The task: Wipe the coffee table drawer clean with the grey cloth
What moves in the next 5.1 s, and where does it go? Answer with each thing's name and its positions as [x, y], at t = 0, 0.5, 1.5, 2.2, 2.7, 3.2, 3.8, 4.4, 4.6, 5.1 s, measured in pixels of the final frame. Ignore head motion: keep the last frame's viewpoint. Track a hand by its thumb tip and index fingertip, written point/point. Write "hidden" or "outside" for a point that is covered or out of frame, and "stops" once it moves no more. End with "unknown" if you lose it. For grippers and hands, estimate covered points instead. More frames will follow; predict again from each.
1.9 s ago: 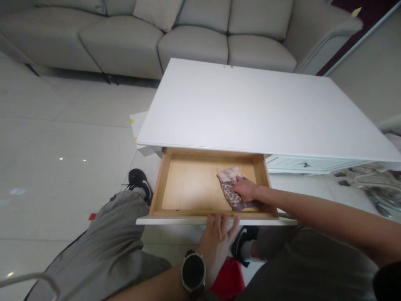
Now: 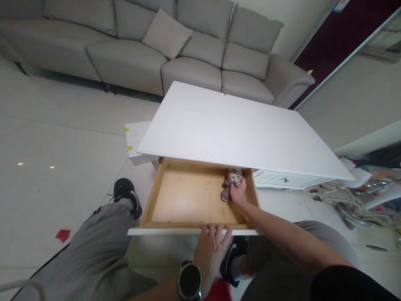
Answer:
grey patterned cloth: [232, 182] [171, 169] [171, 169] [234, 175] [219, 172] [214, 174] [233, 172] [178, 167] [179, 169] [201, 176]
right hand: [232, 186]/[235, 177] [173, 163]/[184, 159] [168, 167]/[170, 162] [237, 171]/[248, 170] [206, 169]/[212, 165] [215, 177]/[206, 172] [231, 176]/[231, 166] [173, 170]/[168, 163] [175, 178]/[169, 173] [202, 187]/[195, 179]

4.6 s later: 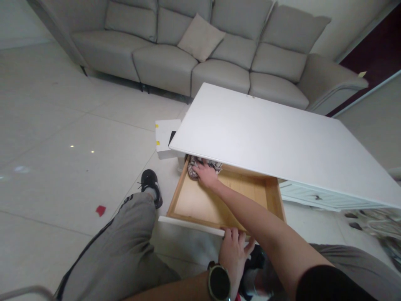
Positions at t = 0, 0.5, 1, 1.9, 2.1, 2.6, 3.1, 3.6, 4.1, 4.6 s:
grey patterned cloth: [203, 168] [222, 178] [256, 184] [196, 189] [198, 188] [200, 186] [232, 185] [251, 189] [214, 177] [199, 182]
left hand: [247, 249]/[252, 241] [246, 248]/[253, 236] [246, 247]/[253, 236] [248, 255]/[246, 247] [248, 255]/[246, 248] [248, 255]/[244, 249] [247, 249]/[254, 237] [246, 248]/[253, 237] [246, 250]/[251, 243] unknown
right hand: [199, 176]/[193, 171] [222, 189]/[216, 180] [252, 192]/[252, 184] [197, 207]/[191, 198] [199, 206]/[193, 196] [202, 204]/[196, 192] [235, 199]/[230, 187] [247, 198]/[247, 187] [206, 190]/[206, 178] [193, 201]/[192, 187]

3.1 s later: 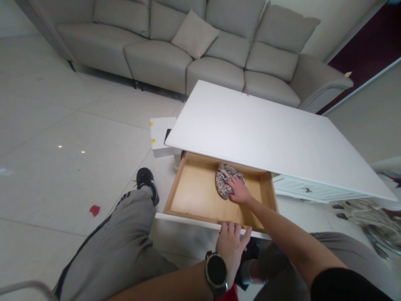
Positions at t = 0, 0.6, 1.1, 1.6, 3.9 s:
grey patterned cloth: [228, 181] [246, 184] [210, 173] [195, 179] [194, 188]
right hand: [231, 194]/[226, 183] [242, 192]/[242, 182] [203, 186]/[203, 174] [190, 197]/[188, 184] [189, 209]/[186, 192]

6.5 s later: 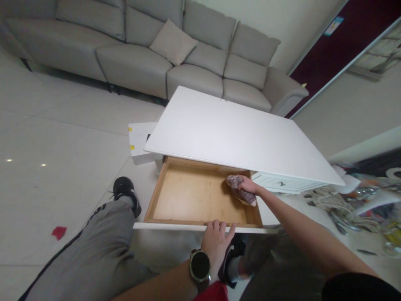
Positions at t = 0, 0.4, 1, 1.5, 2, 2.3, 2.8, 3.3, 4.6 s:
grey patterned cloth: [241, 189] [254, 194] [248, 181] [249, 193] [247, 184] [245, 179] [245, 179] [246, 194] [249, 202]
right hand: [239, 189]/[233, 181] [256, 203]/[247, 189] [244, 186]/[238, 179] [245, 210]/[238, 205] [250, 194]/[243, 183] [247, 186]/[242, 177] [246, 187]/[243, 177] [252, 209]/[243, 197] [255, 222]/[245, 206]

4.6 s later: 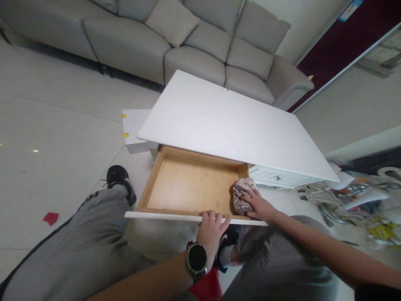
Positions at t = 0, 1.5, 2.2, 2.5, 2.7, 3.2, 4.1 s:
grey patterned cloth: [244, 195] [240, 173] [243, 178] [240, 193] [240, 192] [240, 174] [250, 194]
right hand: [248, 214]/[240, 198] [238, 180]/[238, 173] [239, 193]/[239, 188] [241, 209]/[242, 203] [242, 208]/[241, 202] [238, 183]/[237, 178] [250, 201]/[247, 197]

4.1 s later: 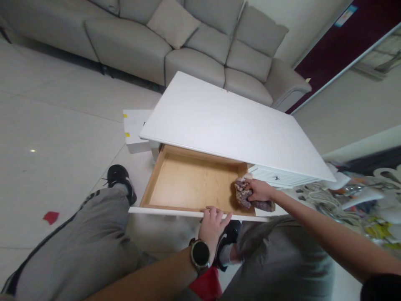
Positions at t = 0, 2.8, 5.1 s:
grey patterned cloth: [249, 193] [167, 195] [167, 194]
right hand: [249, 200]/[247, 196] [161, 206]/[160, 195] [171, 201]/[166, 197]

